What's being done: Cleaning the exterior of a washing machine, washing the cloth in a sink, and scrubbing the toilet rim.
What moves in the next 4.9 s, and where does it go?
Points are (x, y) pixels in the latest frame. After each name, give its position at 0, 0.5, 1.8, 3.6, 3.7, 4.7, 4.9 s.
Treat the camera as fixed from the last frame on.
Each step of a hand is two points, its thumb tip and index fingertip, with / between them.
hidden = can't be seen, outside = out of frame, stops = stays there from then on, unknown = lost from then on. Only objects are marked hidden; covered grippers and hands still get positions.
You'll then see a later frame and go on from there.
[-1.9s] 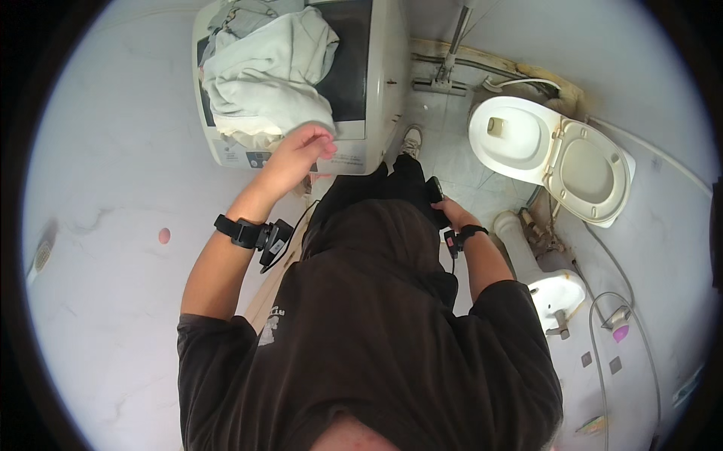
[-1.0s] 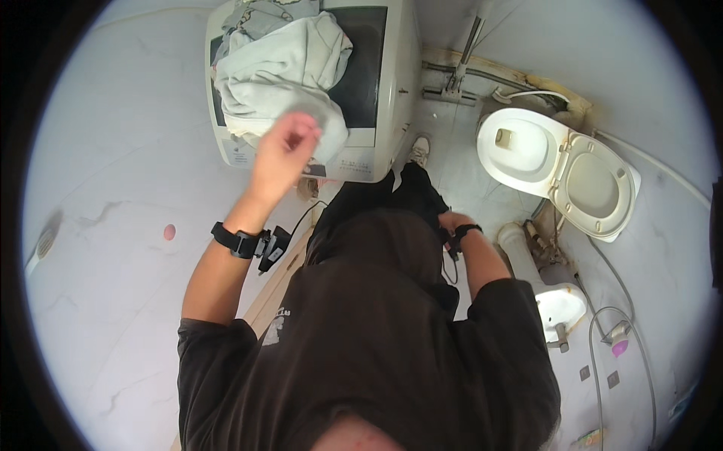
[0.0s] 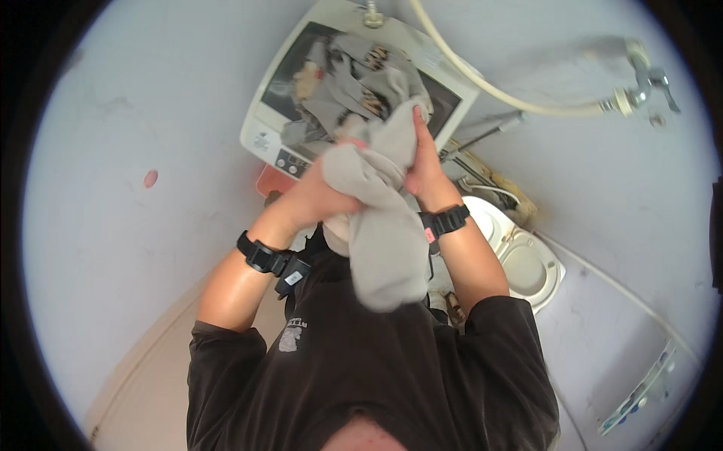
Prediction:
pale grey sweatshirt: (381, 203) (452, 161) (385, 361) hidden hidden hidden hidden
grey printed garment: (356, 81) (359, 74) (466, 266) hidden hidden hidden hidden
tinted washing machine lid: (296, 73) (296, 73) (296, 73) (327, 50) (339, 63) (352, 80) (352, 80)
left hand: (363, 190)/(361, 138) (347, 136)/(302, 86) (357, 159)/(367, 168) (301, 64)/(319, 74) (299, 91)/(310, 98) (282, 221)/(273, 221) (287, 204)/(277, 207)
right hand: (413, 111)/(384, 117) (505, 189)/(478, 125) (457, 322)/(455, 291) (362, 166)/(364, 163) (361, 188)/(362, 186) (335, 233)/(337, 228) (328, 221)/(330, 216)

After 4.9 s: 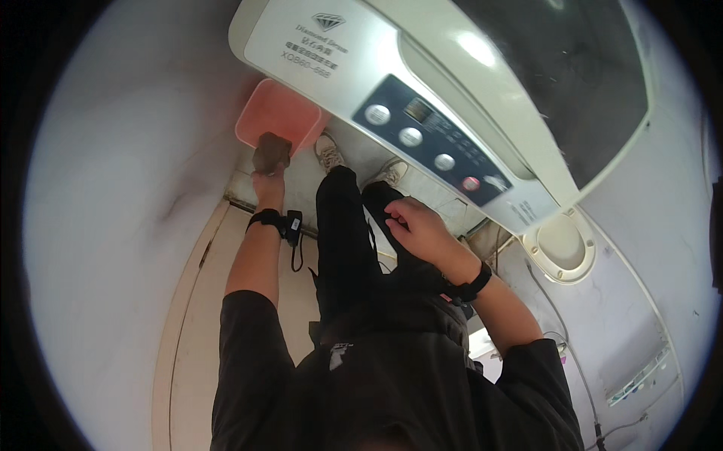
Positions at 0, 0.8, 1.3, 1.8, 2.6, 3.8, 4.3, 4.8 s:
beige cleaning cloth: (271, 153) (512, 337) (613, 166) (504, 76) (565, 94) (617, 48) (608, 124) (488, 57)
left hand: (281, 163)/(263, 166) (498, 392)/(446, 394) (549, 116)/(526, 70) outside outside outside outside outside
right hand: (392, 224)/(392, 213) (498, 302)/(468, 232) (582, 182)/(633, 145) (405, 119)/(421, 36) (491, 122)/(540, 67) (594, 31)/(614, 40) (559, 137)/(605, 99) (412, 137)/(453, 50)

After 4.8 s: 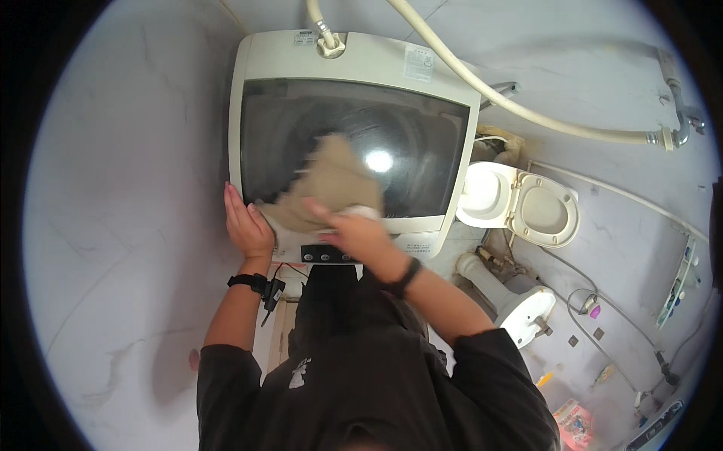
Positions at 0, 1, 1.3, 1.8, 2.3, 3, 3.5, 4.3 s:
beige cleaning cloth: (328, 188) (410, 177) (323, 167) (349, 181) (322, 166) (365, 214) (420, 190) (351, 198)
left hand: (250, 201)/(231, 181) (250, 200)/(231, 180) (253, 201)/(234, 182) (264, 205)/(232, 183) (261, 203)/(235, 181) (238, 190)/(216, 174) (234, 191)/(214, 176) (257, 199)/(232, 179)
right hand: (325, 241)/(313, 198) (386, 202)/(394, 182) (314, 204)/(291, 165) (342, 230)/(317, 195) (293, 222)/(274, 188) (352, 242)/(340, 216) (392, 213)/(397, 186) (348, 228)/(335, 193)

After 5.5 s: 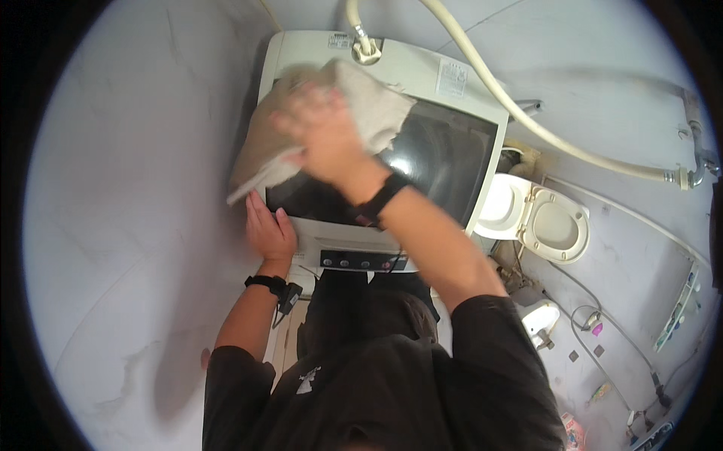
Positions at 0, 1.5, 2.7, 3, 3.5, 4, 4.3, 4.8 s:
beige cleaning cloth: (322, 124) (366, 198) (336, 175) (464, 114) (397, 174) (405, 242) (451, 158) (413, 213)
left hand: (282, 206)/(252, 189) (271, 212)/(259, 199) (262, 227)/(247, 219) (253, 227)/(239, 220) (243, 234)/(229, 228) (251, 224)/(238, 217) stops
right hand: (290, 153)/(276, 114) (344, 226)/(325, 203) (333, 220)/(300, 199) (455, 109)/(465, 77) (398, 199)/(381, 168) (401, 262)/(387, 241) (438, 168)/(447, 120) (414, 233)/(400, 200)

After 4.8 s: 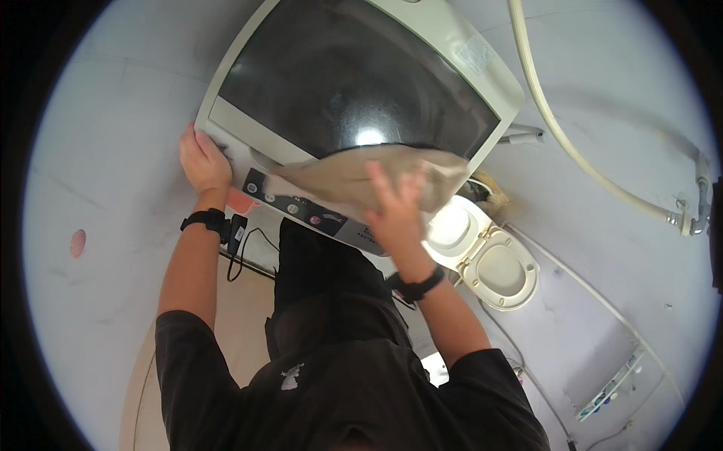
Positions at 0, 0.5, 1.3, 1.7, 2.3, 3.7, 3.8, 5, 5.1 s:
beige cleaning cloth: (378, 183) (319, 133) (310, 28) (296, 131) (277, 106) (310, 138) (284, 122) (484, 96) (488, 87)
left hand: (202, 128)/(196, 118) (209, 122)/(202, 111) (216, 129)/(208, 116) (218, 126)/(211, 114) (211, 121)/(206, 110) (231, 141)/(224, 131) (233, 145)/(226, 136) (326, 23)/outside (324, 21)/outside
right hand: (369, 208)/(371, 160) (287, 161)/(275, 112) (309, 30)/outside (283, 178)/(257, 151) (253, 140)/(223, 118) (266, 165)/(265, 126) (259, 131)/(259, 91) (487, 84)/(503, 79) (482, 76)/(499, 72)

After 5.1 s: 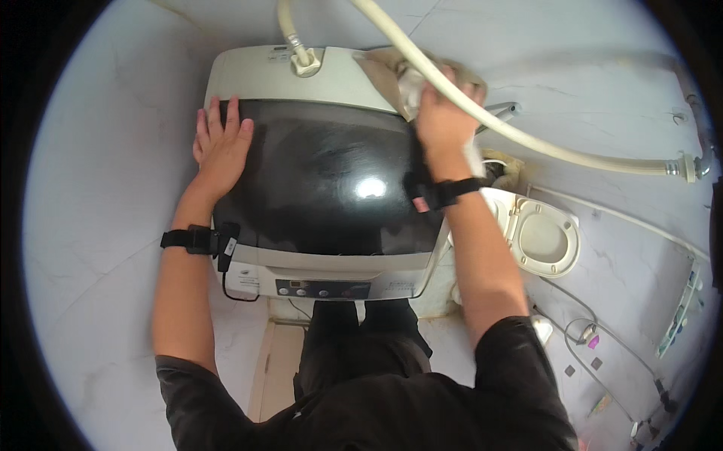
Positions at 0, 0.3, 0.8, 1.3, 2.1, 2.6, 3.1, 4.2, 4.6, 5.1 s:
tinted washing machine lid: (330, 180) (330, 180) (330, 180) (323, 174) (387, 130) (328, 58) (317, 60) (299, 81) (322, 78) (323, 77)
beige cleaning cloth: (429, 90) (337, 156) (418, 172) (397, 137) (505, 251) (400, 82) (468, 109) (323, 117) (359, 135) (371, 145)
left hand: (250, 120)/(236, 96) (232, 114)/(224, 90) (328, 229)/(316, 200) (320, 270)/(320, 245) (266, 145)/(280, 111) outside/(235, 15) outside/(216, 0) outside/(204, 31) outside/(257, 13) (152, 58)/(182, 43)
right hand: (417, 83)/(432, 68) (323, 197)/(321, 160) (397, 192)/(391, 153) (366, 140)/(367, 101) (477, 277)/(508, 264) (350, 88)/(369, 40) (419, 106)/(419, 79) (344, 133)/(317, 124) (374, 153)/(329, 133) (406, 158)/(363, 130)

